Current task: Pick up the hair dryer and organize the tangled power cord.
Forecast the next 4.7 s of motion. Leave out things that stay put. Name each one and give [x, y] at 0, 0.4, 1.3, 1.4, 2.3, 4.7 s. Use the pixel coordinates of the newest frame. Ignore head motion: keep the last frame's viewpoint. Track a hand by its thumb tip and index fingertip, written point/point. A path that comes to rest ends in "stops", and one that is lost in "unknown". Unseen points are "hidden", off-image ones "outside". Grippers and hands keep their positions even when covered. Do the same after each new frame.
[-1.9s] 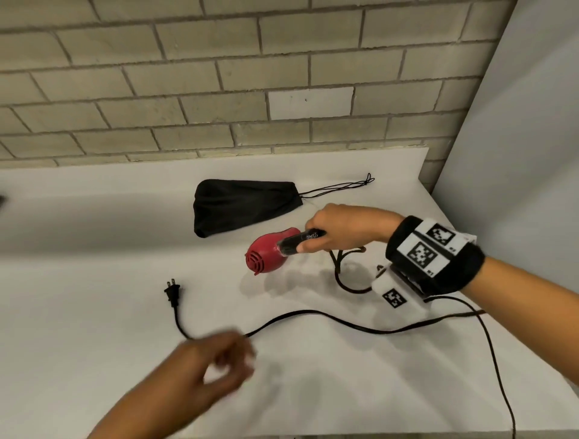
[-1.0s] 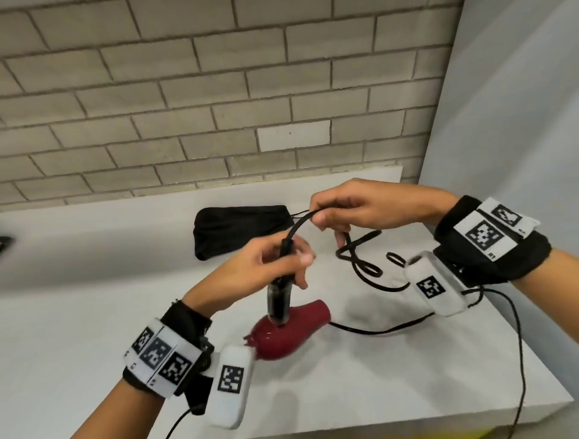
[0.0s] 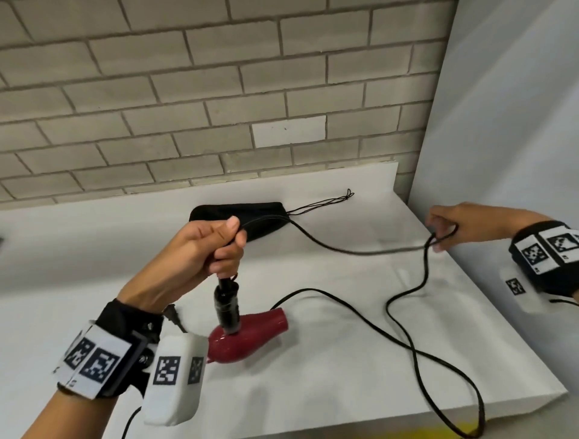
red hair dryer: [242, 333] [286, 321] [228, 351] [225, 347] [281, 340] [244, 334]
black power cord: [421, 272] [335, 282] [426, 135] [426, 106] [332, 277] [380, 179]
left hand: [239, 221]/[245, 247] [280, 219]/[295, 232] [244, 226]/[229, 259] [240, 214]/[226, 250] [276, 220]/[271, 251] [234, 223]/[231, 244]
right hand: [432, 252]/[431, 232] [287, 210]/[281, 216] [450, 123]/[475, 116] [470, 71]/[504, 58] [334, 286]/[309, 231] [470, 190]/[479, 190]

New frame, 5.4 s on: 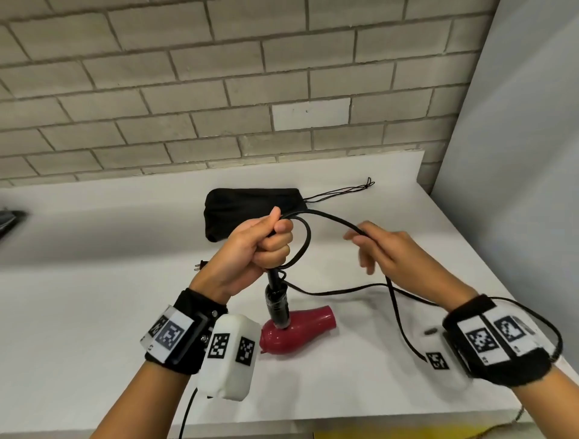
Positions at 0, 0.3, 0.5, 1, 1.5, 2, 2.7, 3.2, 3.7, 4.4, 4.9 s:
red hair dryer: [291, 328] [289, 330] [295, 331] [303, 336] [302, 344] [284, 330] [286, 340] [292, 339] [297, 332] [311, 341] [313, 341]
black power cord: [335, 220] [336, 237] [326, 251] [339, 241] [345, 282] [283, 242] [303, 253] [306, 244] [322, 246] [341, 270] [339, 270]
left hand: [278, 209]/[279, 232] [282, 212]/[284, 234] [292, 212]/[294, 234] [334, 234]/[333, 263] [340, 235]/[341, 273] [272, 213]/[262, 242] [286, 222]/[284, 251] [281, 216]/[283, 246] [298, 223]/[320, 228] [323, 233]/[350, 272] [345, 259]/[348, 266]
right hand: [355, 238]/[344, 239] [376, 272]/[377, 272] [353, 303]/[358, 305] [315, 260]/[307, 286] [331, 252]/[342, 240] [480, 205]/[481, 198] [519, 303]/[475, 232] [424, 212]/[420, 204] [350, 346]/[348, 338] [332, 238]/[351, 238] [361, 284]/[344, 268]

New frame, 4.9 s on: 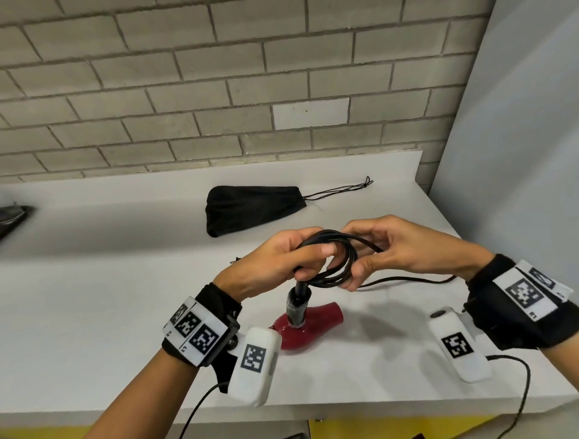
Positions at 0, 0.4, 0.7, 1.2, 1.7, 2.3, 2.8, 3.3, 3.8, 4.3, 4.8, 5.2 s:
red hair dryer: [303, 324] [304, 324] [306, 323] [298, 321] [298, 321] [298, 328] [302, 322] [282, 329] [292, 313] [293, 315] [292, 316] [283, 312]
black power cord: [329, 258] [326, 250] [323, 247] [307, 250] [303, 234] [314, 236] [322, 247] [305, 259] [300, 244] [308, 243] [310, 247] [275, 237]
left hand: [335, 248]/[338, 255] [322, 226]/[328, 248] [312, 220]/[328, 241] [292, 218]/[296, 243] [283, 212]/[294, 226] [298, 216]/[315, 223] [309, 220]/[335, 245] [300, 227]/[294, 254] [289, 209]/[286, 240] [301, 208]/[299, 238] [310, 216]/[304, 245] [264, 204]/[264, 232]
right hand: [349, 271]/[335, 257] [340, 251]/[335, 253] [338, 242]/[329, 244] [461, 186]/[445, 188] [444, 271]/[435, 262] [344, 314]/[327, 316] [333, 208]/[332, 207] [419, 116]/[437, 124] [476, 116]/[503, 115] [393, 228]/[386, 190] [350, 213]/[353, 229] [448, 248]/[435, 261]

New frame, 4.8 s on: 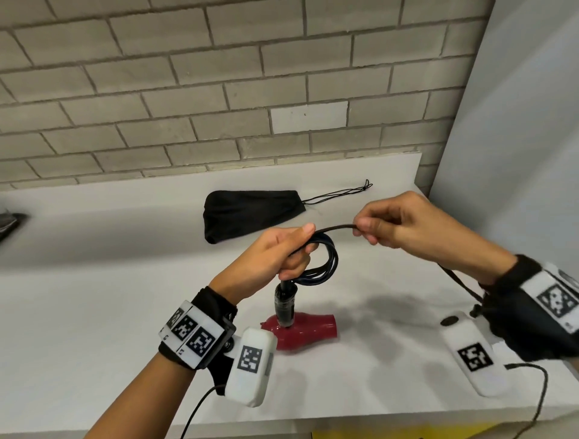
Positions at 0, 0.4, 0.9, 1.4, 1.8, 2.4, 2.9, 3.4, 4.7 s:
black power cord: [315, 258] [278, 246] [289, 233] [315, 228] [328, 263] [301, 244] [309, 243] [302, 235] [286, 248]
left hand: [314, 225]/[308, 255] [266, 213]/[267, 243] [266, 218]/[286, 226] [310, 239]/[320, 252] [316, 243]/[336, 264] [280, 206]/[299, 251] [294, 222]/[317, 231] [284, 214]/[296, 229] [267, 206]/[262, 242]
right hand: [355, 222]/[358, 239] [456, 256]/[441, 269] [374, 337]/[394, 342] [292, 284]/[269, 283] [322, 171]/[313, 168] [349, 237]/[337, 231] [306, 208]/[307, 232] [308, 199]/[305, 228] [462, 189]/[447, 191]

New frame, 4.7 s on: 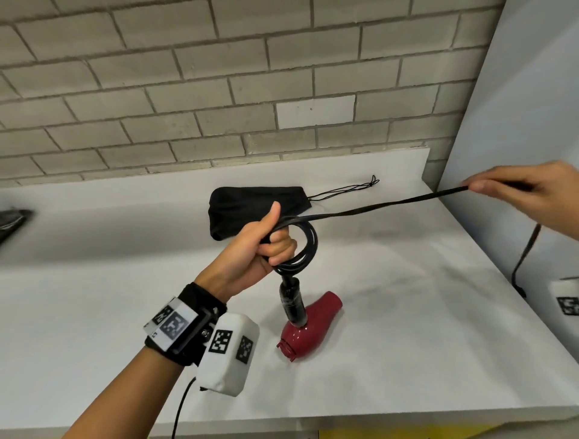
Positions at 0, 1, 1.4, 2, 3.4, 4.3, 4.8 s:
red hair dryer: [305, 328] [312, 333] [313, 333] [316, 327] [322, 328] [311, 323] [322, 331]
black power cord: [295, 245] [330, 257] [321, 253] [320, 242] [327, 240] [297, 229] [330, 268]
left hand: [275, 203]/[271, 239] [316, 227]/[324, 255] [302, 211]/[294, 251] [332, 232]/[334, 233] [316, 198]/[311, 230] [276, 200]/[290, 220] [309, 199]/[357, 244]
right hand: [477, 185]/[461, 186] [302, 213]/[289, 210] [320, 205]/[332, 221] [325, 213]/[318, 231] [364, 164]/[370, 177] [382, 293]/[370, 281] [330, 234]/[319, 245]

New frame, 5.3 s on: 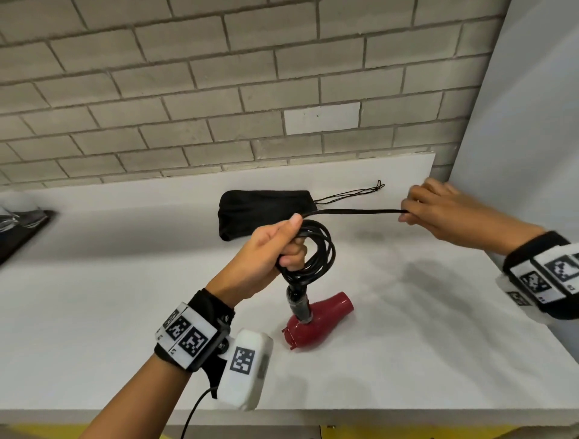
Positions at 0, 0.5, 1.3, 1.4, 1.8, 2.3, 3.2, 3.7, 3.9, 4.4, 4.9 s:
red hair dryer: [312, 321] [317, 319] [313, 311] [313, 310] [313, 309] [312, 310] [315, 313] [320, 313] [319, 311] [320, 310] [324, 307]
black power cord: [309, 251] [327, 252] [321, 241] [318, 238] [319, 230] [312, 221] [316, 227] [344, 236] [344, 235] [349, 231] [351, 228]
left hand: [302, 218]/[293, 243] [329, 232]/[315, 247] [320, 219]/[316, 227] [316, 218]/[314, 224] [313, 200]/[316, 222] [306, 199]/[309, 215] [310, 201]/[318, 198] [342, 209]/[350, 210] [342, 207]/[349, 208] [345, 203]/[354, 203] [347, 202]/[352, 200]
right hand: [397, 215]/[409, 218] [351, 214]/[343, 217] [325, 232]/[328, 223] [323, 231]/[329, 227] [333, 201]/[301, 220] [326, 215]/[338, 179] [418, 232]/[405, 208] [354, 237]/[352, 233] [356, 240]/[351, 236] [352, 223]/[343, 238] [344, 227]/[358, 205]

